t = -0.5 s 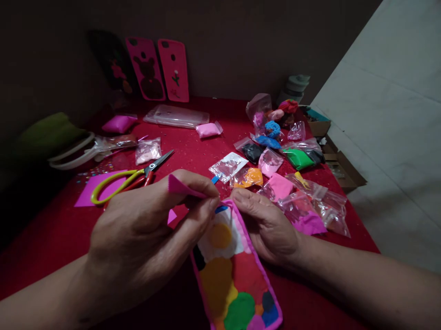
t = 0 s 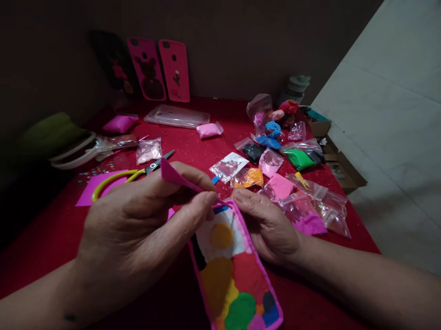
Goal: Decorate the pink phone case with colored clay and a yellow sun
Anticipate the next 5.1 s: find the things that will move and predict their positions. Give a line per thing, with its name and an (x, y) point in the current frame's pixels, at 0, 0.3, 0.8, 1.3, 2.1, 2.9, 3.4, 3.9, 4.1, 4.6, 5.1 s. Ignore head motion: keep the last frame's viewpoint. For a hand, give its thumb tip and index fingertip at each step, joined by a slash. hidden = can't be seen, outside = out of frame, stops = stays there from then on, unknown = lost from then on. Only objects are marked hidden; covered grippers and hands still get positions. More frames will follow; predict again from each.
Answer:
pink plastic sculpting tool: (192, 185) (195, 187) (195, 191) (192, 192) (191, 196) hidden hidden (196, 204) (198, 212) (198, 216) (192, 227)
left hand: (211, 197)/(218, 193) (211, 197)/(217, 192) (209, 198)/(218, 195) (206, 205)/(214, 196) (200, 206)/(210, 196) unknown

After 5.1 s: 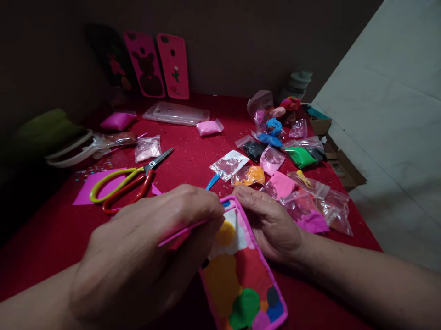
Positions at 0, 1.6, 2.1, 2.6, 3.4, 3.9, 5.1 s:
pink phone case covered in colored clay: (237, 267) (238, 268) (238, 268) (237, 266) (236, 263) (235, 264) (231, 251)
pink plastic sculpting tool: (193, 226) (203, 223) (205, 223) (160, 169) (175, 170) (180, 160) (196, 166)
left hand: (207, 217)/(222, 226) (214, 220)/(223, 226) (218, 219)/(227, 227) (188, 181)/(190, 176) (188, 163)/(197, 162) (186, 160)/(193, 156) (234, 210)/(221, 176)
right hand: (235, 193)/(242, 204) (233, 196)/(242, 208) (234, 197)/(242, 207) (235, 191)/(239, 203) (238, 190)/(246, 200) (238, 188)/(241, 195) (239, 178)/(233, 180)

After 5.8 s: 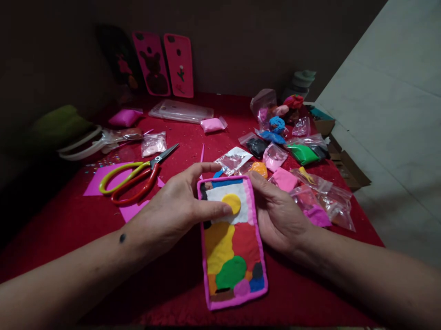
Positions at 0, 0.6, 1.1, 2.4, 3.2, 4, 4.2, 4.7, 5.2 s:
left hand: (240, 206)/(225, 168) (240, 207)/(226, 172) (239, 206)/(223, 167) (235, 203)/(226, 172) (222, 189)/(224, 168) (227, 193)/(224, 175) (227, 196)/(224, 176) stops
right hand: (242, 172)/(244, 173) (243, 170)/(245, 176) (243, 171)/(243, 174) (240, 176)/(231, 176) (227, 209)/(222, 183) (227, 207)/(229, 183) (227, 205)/(228, 181) (228, 198)/(230, 181) (231, 204)/(230, 182)

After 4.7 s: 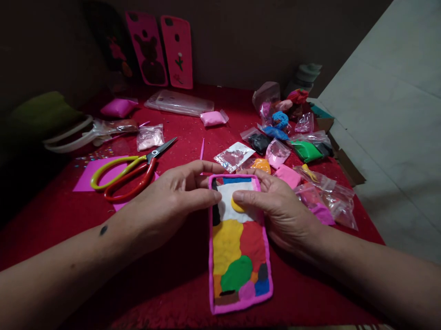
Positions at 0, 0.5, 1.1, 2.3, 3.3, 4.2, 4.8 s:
right hand: (232, 196)/(234, 178) (236, 202)/(234, 179) (235, 202)/(234, 178) (233, 208)/(233, 179) (232, 204)/(234, 176) (243, 190)/(240, 171) (239, 192)/(238, 173)

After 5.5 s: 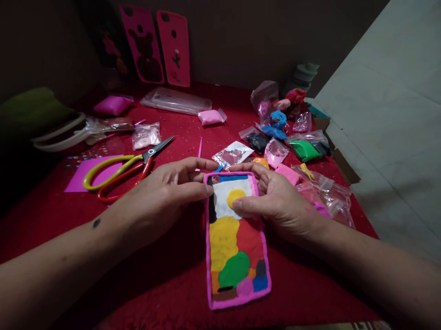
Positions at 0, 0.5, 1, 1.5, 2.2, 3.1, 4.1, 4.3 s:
pink phone case covered in colored clay: (237, 238) (238, 239) (231, 234) (226, 235) (230, 238) (232, 242) (232, 247) (233, 246)
left hand: (222, 187)/(222, 168) (223, 188)/(225, 167) (233, 199)/(224, 168) (231, 203)/(221, 167) (228, 183)/(222, 166) (232, 202)/(224, 172) stops
right hand: (230, 206)/(232, 172) (229, 209)/(231, 172) (248, 170)/(250, 178) (245, 174)/(242, 178) (229, 210)/(229, 179) (228, 207)/(228, 180) (225, 217)/(227, 185) (227, 213)/(228, 184)

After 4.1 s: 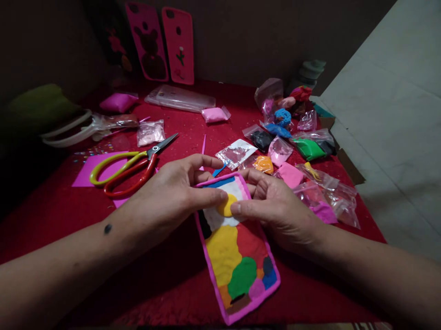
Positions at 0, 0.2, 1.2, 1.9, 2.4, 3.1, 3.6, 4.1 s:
pink phone case covered in colored clay: (236, 244) (236, 243) (240, 237) (244, 237) stops
left hand: (232, 197)/(227, 168) (232, 197)/(227, 166) (227, 187)/(227, 165) (227, 190)/(228, 165) (226, 187)/(228, 166) (225, 181)/(224, 162) stops
right hand: (229, 213)/(231, 183) (231, 210)/(231, 181) (235, 195)/(232, 183) (234, 201)/(232, 179) (236, 203)/(233, 180) (246, 196)/(242, 177) (246, 203)/(239, 178) (237, 201)/(236, 176)

